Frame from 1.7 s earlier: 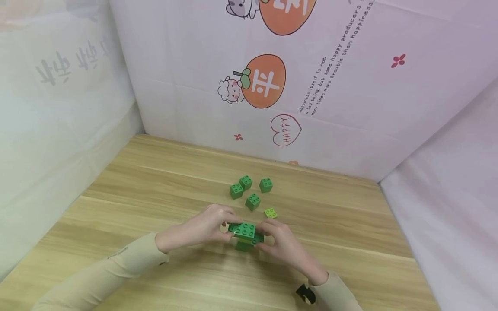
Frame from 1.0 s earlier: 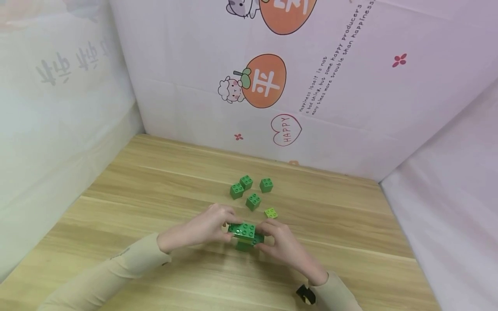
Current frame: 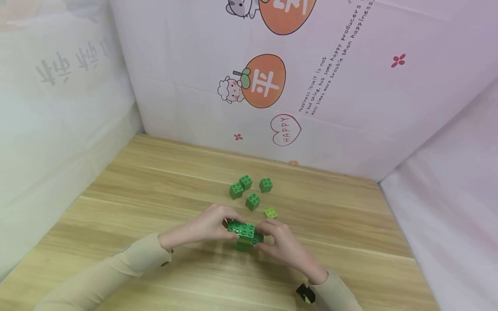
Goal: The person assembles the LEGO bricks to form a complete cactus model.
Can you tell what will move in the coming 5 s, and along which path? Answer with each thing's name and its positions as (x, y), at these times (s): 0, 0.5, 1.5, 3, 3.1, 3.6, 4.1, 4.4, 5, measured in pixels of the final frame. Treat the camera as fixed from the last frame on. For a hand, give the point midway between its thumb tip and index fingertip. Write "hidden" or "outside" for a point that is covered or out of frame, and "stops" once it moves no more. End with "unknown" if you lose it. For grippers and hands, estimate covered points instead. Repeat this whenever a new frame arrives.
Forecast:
left hand: (249, 231) (250, 231) (248, 223) (243, 190) stops

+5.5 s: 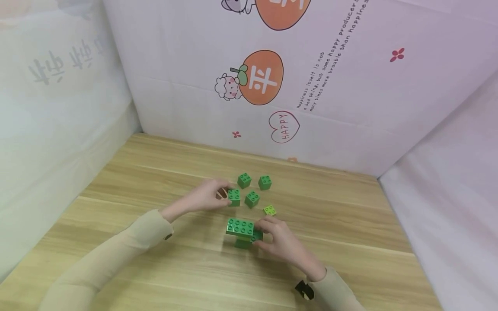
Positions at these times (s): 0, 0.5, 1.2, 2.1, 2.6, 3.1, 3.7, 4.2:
green 2x2 LEGO brick: (234, 197) (234, 197) (231, 201) (227, 210) (227, 212) stops
left hand: (241, 197) (241, 196) (239, 201) (233, 210) (234, 213) (233, 215) (235, 215) (236, 217)
right hand: (260, 238) (260, 237) (261, 234) (259, 232) (259, 232) (259, 232) (256, 226) (255, 226)

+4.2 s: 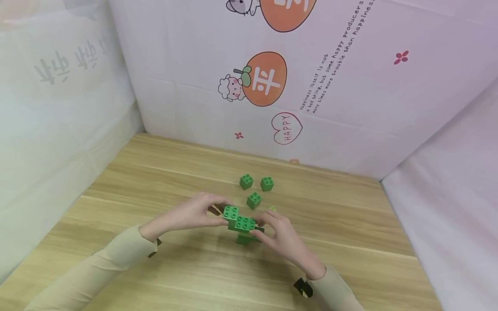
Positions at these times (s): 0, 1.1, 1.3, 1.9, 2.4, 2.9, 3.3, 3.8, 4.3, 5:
right hand: (257, 227) (258, 228) (258, 228) (258, 227) (259, 228) (258, 228) (258, 228) (258, 228) (258, 226) (273, 214)

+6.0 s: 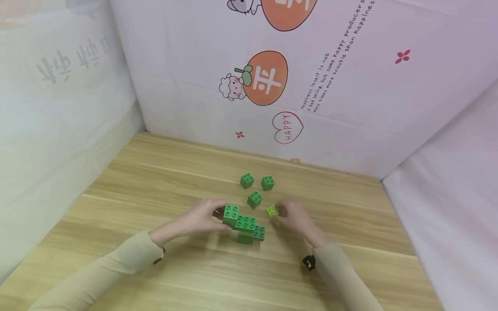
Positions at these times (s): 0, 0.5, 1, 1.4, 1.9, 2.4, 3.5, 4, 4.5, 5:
lime green LEGO plate: (272, 211) (272, 210) (272, 211) (272, 211) (272, 214) (272, 218) (266, 230) stops
right hand: (280, 213) (279, 215) (280, 213) (281, 215) (282, 217) (282, 221) (274, 231) stops

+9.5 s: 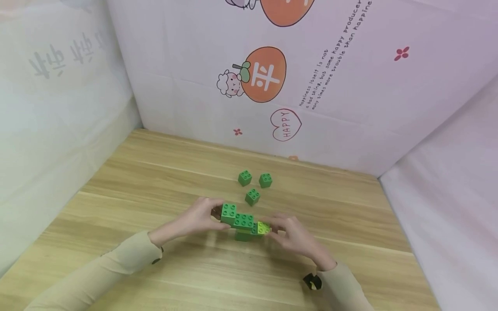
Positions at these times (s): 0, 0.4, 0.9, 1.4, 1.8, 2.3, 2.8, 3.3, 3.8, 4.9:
green 2x2 LEGO brick: (252, 197) (252, 197) (252, 197) (252, 197) (252, 197) (253, 197) (253, 198) (255, 197) (260, 198) (273, 210)
right hand: (270, 228) (269, 228) (271, 229) (276, 214) (273, 202) (264, 198) (260, 198) (263, 198) (268, 199) (282, 209)

